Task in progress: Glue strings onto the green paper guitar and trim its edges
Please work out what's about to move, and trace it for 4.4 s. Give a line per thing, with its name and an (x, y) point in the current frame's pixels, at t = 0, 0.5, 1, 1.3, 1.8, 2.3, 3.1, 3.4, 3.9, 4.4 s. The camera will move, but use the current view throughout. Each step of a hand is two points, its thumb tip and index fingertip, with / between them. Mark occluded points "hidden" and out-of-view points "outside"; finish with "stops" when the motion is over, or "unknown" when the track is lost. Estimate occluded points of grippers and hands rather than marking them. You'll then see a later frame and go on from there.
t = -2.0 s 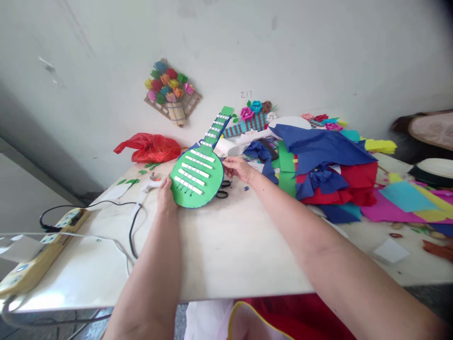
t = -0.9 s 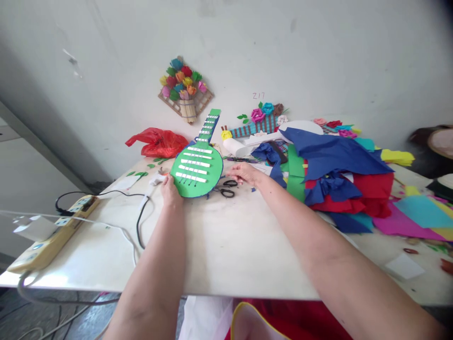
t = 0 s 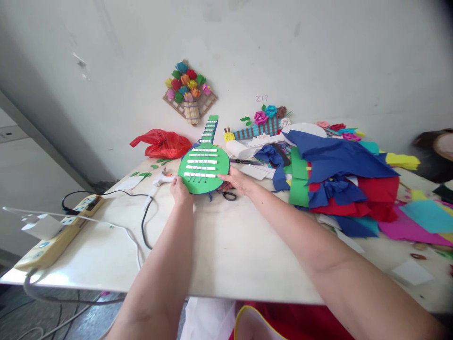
green paper guitar: (204, 163) (208, 167) (213, 166) (204, 163) (197, 160) (207, 161) stops
left hand: (179, 175)/(181, 179) (183, 169)/(185, 177) (192, 169)/(195, 174) (184, 167)/(187, 173) (181, 167)/(184, 175) (181, 168)/(188, 172) (199, 172)/(197, 173) (200, 173)/(197, 176) (198, 172)/(192, 180) (200, 174)/(197, 177)
right hand: (216, 176)/(218, 170) (230, 176)/(226, 168) (234, 175)/(231, 167) (234, 162)/(228, 168) (216, 172)/(219, 170) (231, 168)/(231, 160) (237, 166)/(238, 161) stops

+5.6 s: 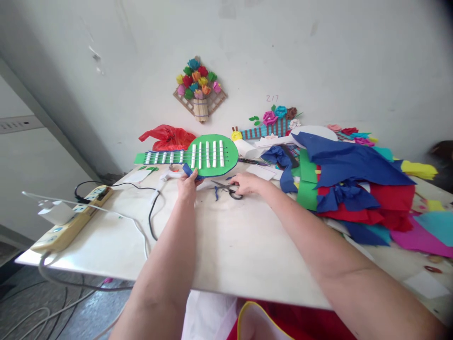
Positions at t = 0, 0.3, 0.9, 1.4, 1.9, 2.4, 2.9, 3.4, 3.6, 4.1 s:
green paper guitar: (203, 156) (202, 157) (204, 157) (215, 157) (224, 160) (224, 160) (220, 158) (218, 159) (219, 159) (224, 159)
black-handled scissors: (229, 188) (226, 188) (229, 187) (249, 191) stops
left hand: (199, 168)/(197, 171) (199, 169)/(196, 171) (199, 170)/(197, 171) (208, 171)/(206, 173) (216, 172)/(214, 170) (216, 172)/(213, 171) (212, 171)/(209, 171) (211, 171)/(208, 172) (212, 171)/(209, 171) (215, 172)/(213, 171)
right hand: (238, 193)/(229, 185) (238, 192)/(229, 187) (242, 191)/(230, 182) (239, 162)/(236, 160) (241, 160)/(239, 160) (245, 151)/(247, 155) (267, 140)/(263, 147) (291, 137)/(287, 137) (271, 141)/(268, 142) (243, 156)/(240, 158)

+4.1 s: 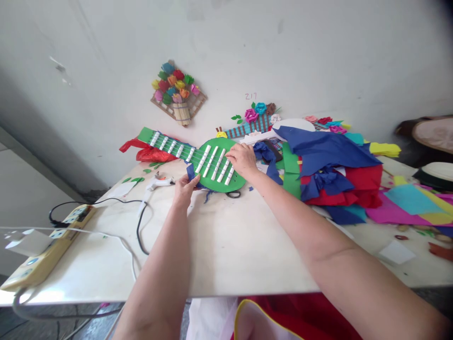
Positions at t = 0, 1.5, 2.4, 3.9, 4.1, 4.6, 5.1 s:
green paper guitar: (209, 161) (210, 163) (208, 163) (211, 164) (211, 164) (196, 160) (191, 159)
left hand: (201, 175)/(200, 175) (202, 176)/(201, 177) (202, 176)/(200, 176) (203, 176)/(202, 176) (202, 177)/(202, 176) (190, 174)/(189, 176) (188, 174)/(186, 176)
right hand: (227, 156)/(225, 158) (240, 134)/(242, 137) (230, 156)/(227, 156) (224, 155)/(225, 155) (224, 155)/(226, 157) (225, 160)/(232, 163) (234, 157)/(238, 164)

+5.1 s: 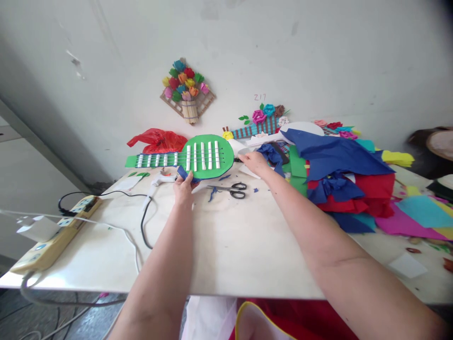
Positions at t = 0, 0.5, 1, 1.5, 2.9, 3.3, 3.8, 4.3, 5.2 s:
green paper guitar: (197, 157) (200, 156) (207, 155) (206, 155) (207, 157) (204, 156) (198, 157) stops
black-handled scissors: (229, 190) (229, 190) (229, 190) (229, 190) (229, 190) (229, 190) (229, 190) (226, 188) (238, 182)
right hand: (240, 157)/(244, 165) (239, 159)/(242, 166) (233, 163)/(237, 165) (242, 167)/(240, 166) (242, 159)/(239, 161) (257, 153)/(255, 153) (241, 177)/(237, 175) (235, 192)/(227, 188) (240, 191)/(237, 187)

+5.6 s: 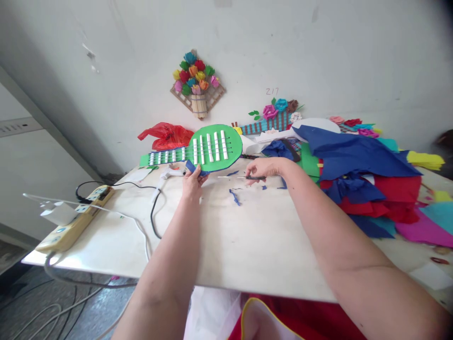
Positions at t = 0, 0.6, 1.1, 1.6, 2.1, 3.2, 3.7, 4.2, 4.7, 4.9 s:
green paper guitar: (206, 148) (208, 148) (208, 145) (212, 145) (212, 150) (205, 149) (210, 151) (215, 153) stops
black-handled scissors: (247, 178) (237, 177) (247, 155) (249, 156) (252, 154) (257, 177) (250, 178) (248, 179) (245, 180) (244, 180)
left hand: (201, 164)/(200, 166) (202, 165)/(201, 167) (204, 164)/(203, 165) (210, 165)/(210, 168) (195, 160)/(203, 165) (185, 162)/(194, 159) (189, 162)/(197, 160) (193, 162)/(200, 160) stops
right hand: (245, 188)/(248, 182) (237, 184)/(237, 183) (241, 154)/(241, 156) (241, 158)/(246, 152) (245, 158)/(248, 152) (258, 181)/(256, 184) (249, 183)/(246, 185) (246, 184)/(244, 187) stops

